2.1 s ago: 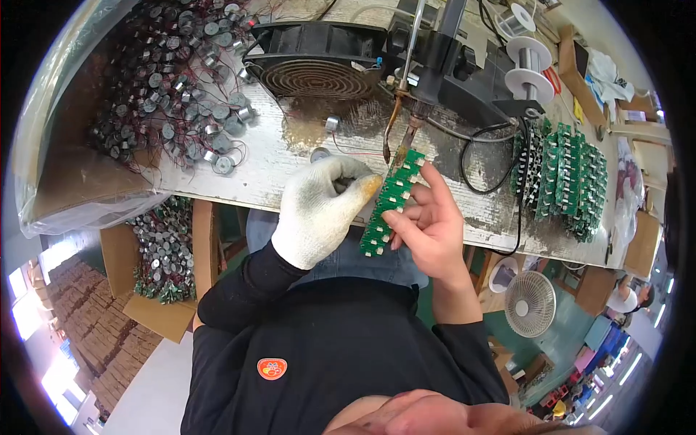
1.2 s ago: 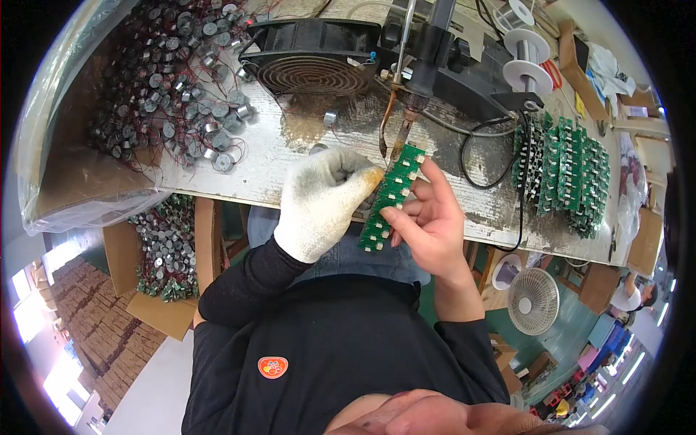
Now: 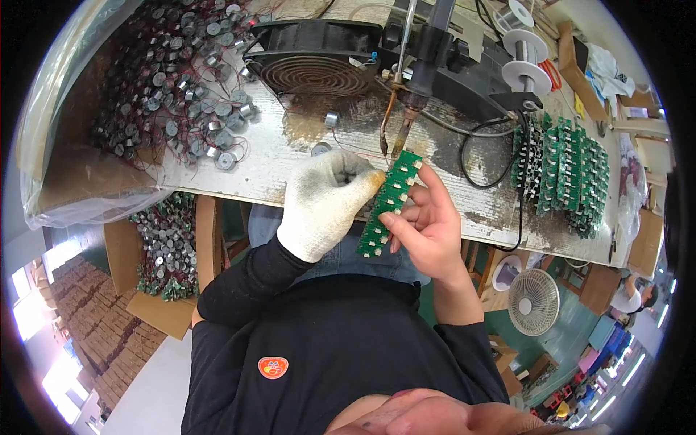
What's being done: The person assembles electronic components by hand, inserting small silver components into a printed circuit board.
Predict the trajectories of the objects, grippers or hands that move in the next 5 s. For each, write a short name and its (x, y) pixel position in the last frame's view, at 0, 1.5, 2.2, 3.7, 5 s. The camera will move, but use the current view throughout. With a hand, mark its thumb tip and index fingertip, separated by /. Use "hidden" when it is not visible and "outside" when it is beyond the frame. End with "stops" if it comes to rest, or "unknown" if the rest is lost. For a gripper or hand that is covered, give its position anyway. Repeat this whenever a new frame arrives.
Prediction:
green circuit board strip: (389, 203) (409, 177) (404, 177) (399, 180) (392, 188)
small silver wired component: (321, 150) (321, 119) stops
left hand: (377, 175)/(373, 177) (291, 126)/(294, 118) (342, 173)/(340, 164) (372, 166)/(379, 170) (364, 177)/(369, 179)
right hand: (389, 220)/(412, 162) (402, 195)/(432, 139) (395, 200)/(427, 142) (389, 207)/(417, 151) (383, 214)/(408, 159)

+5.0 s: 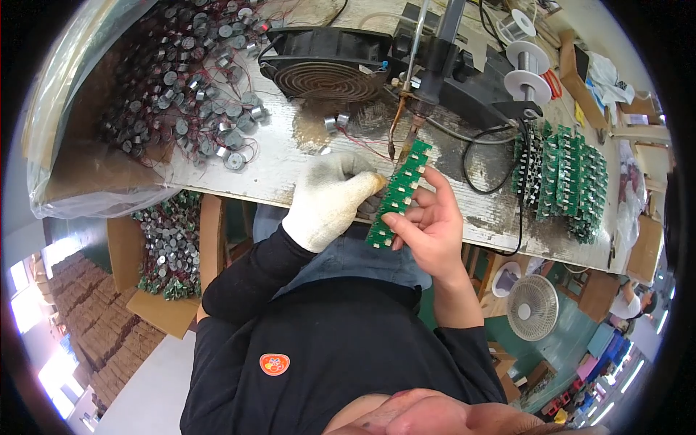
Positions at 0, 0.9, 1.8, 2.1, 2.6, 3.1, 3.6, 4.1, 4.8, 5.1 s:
green circuit board strip: (400, 194) (419, 178) (413, 178) (414, 177) (413, 174) (411, 177) (411, 177) (412, 176) (413, 171) (419, 169)
small silver wired component: hidden (258, 100) (311, 161) (321, 157) (325, 154) (328, 151) (329, 151) hidden hidden hidden
small silver wired component: hidden hidden hidden hidden hidden hidden hidden (237, 164) (237, 164) (250, 157)
left hand: (375, 182)/(379, 184) (285, 127)/(270, 121) (373, 181)/(373, 180) (385, 174)/(383, 178) (384, 169)/(378, 172) (382, 175)/(377, 177) (385, 178)/(383, 182) (386, 172)/(385, 177) (349, 194)/(346, 153) (268, 165)/(247, 146)
right hand: (391, 218)/(416, 166) (412, 196)/(434, 155) (397, 216)/(429, 155) (398, 217)/(430, 154) (397, 213)/(433, 149) (394, 218)/(429, 153) (396, 218)/(427, 153) (397, 217)/(429, 151) (396, 208)/(431, 149) (404, 200)/(436, 148)

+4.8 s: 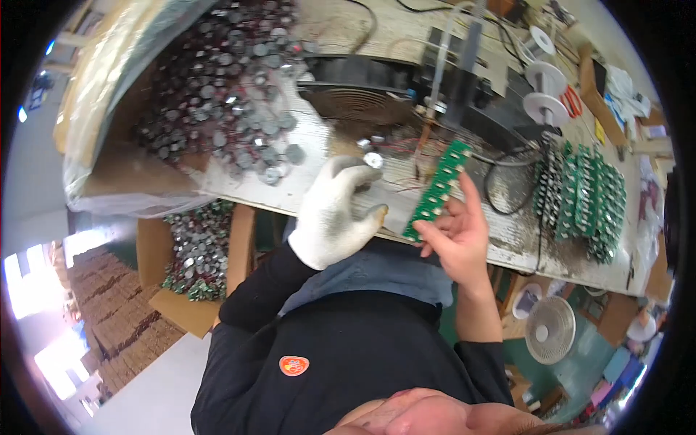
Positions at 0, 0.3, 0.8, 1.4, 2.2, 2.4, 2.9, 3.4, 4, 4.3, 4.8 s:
green circuit board strip: (438, 190) (444, 189) (444, 187) stops
small silver wired component: (271, 176) (285, 170) (291, 200) hidden hidden hidden hidden hidden hidden hidden hidden
left hand: (376, 210)/(375, 171) (302, 178)/(283, 160) (304, 195)/(291, 190) (324, 169)/(327, 156) (401, 198)/(401, 197) (405, 197)/(403, 198) (404, 192)/(405, 192) (403, 196)/(403, 201) (401, 193)/(403, 197) (402, 201)/(401, 200) (404, 201)/(402, 201)

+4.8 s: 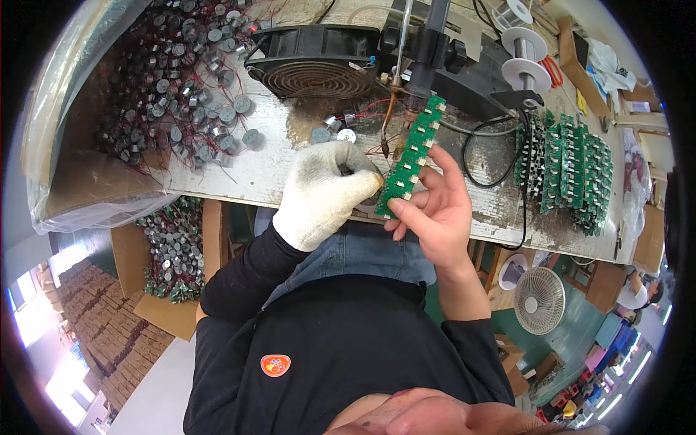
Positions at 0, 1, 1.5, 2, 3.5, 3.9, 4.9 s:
green circuit board strip: (414, 154) (425, 148) (422, 148) (421, 149) (415, 146) (417, 143) (424, 135)
left hand: (371, 179)/(369, 180) (292, 152)/(268, 122) (276, 145)/(249, 126) (272, 162)/(256, 160) (364, 184)/(367, 182) (373, 182)/(373, 182) (374, 165)/(378, 174)
right hand: (398, 204)/(424, 143) (406, 184)/(431, 137) (406, 185)/(431, 136) (406, 186)/(430, 137) (398, 195)/(424, 136) (401, 192)/(428, 135) (406, 187)/(434, 129)

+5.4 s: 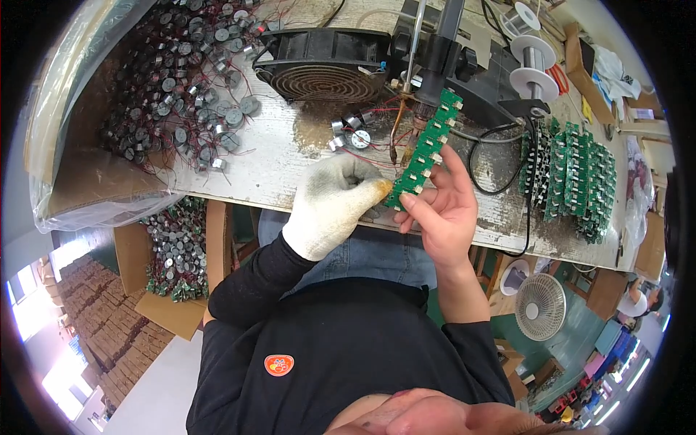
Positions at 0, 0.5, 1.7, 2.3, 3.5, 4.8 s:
green circuit board strip: (427, 149) (429, 146) (437, 141) (437, 141) (433, 141) (435, 134)
small silver wired component: (219, 164) (219, 164) (217, 164) (236, 181) (272, 154) (334, 157)
left hand: (382, 183)/(377, 185) (385, 180)/(379, 184) (221, 167)/(201, 155) (254, 170)/(258, 162) (257, 137)/(274, 136) (384, 184)/(381, 192)
right hand: (408, 198)/(438, 142) (409, 198)/(439, 138) (418, 182)/(445, 136) (417, 182)/(445, 137) (416, 185)/(442, 138) (413, 191)/(434, 137)

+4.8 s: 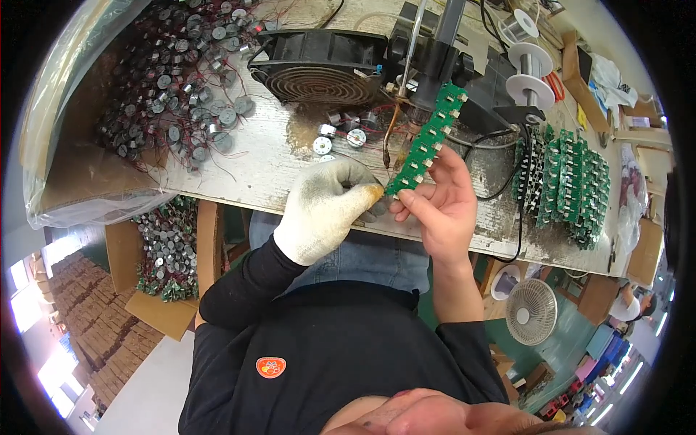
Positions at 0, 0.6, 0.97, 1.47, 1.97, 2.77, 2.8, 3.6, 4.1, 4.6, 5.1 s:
green circuit board strip: (430, 139) (433, 134) (432, 139) (430, 141) (431, 139) (438, 235) (441, 239) (472, 202) (472, 173) (477, 173) (476, 164)
small silver wired component: (322, 145) (322, 145) (322, 145) (322, 145) (322, 145) (369, 192) (369, 197) hidden hidden hidden hidden
small silver wired component: (327, 160) hidden hidden hidden hidden (379, 209) (381, 210) hidden hidden hidden hidden
left hand: (376, 188)/(374, 196) (375, 181)/(377, 187) (372, 185)/(374, 187) (373, 181)/(371, 188) (373, 177)/(374, 183) (392, 255)/(412, 229) (399, 259)/(426, 232) (503, 228)/(501, 206) (502, 195)/(502, 192) (502, 198)/(504, 188) (504, 181)/(506, 179)
right hand: (406, 196)/(429, 142) (411, 189)/(437, 136) (408, 192)/(433, 142) (406, 196)/(431, 144) (407, 193)/(433, 142) (420, 287)/(441, 238) (421, 296)/(444, 246) (519, 209)/(514, 209) (513, 188)/(509, 189) (522, 193)/(516, 192) (516, 189)/(514, 188)

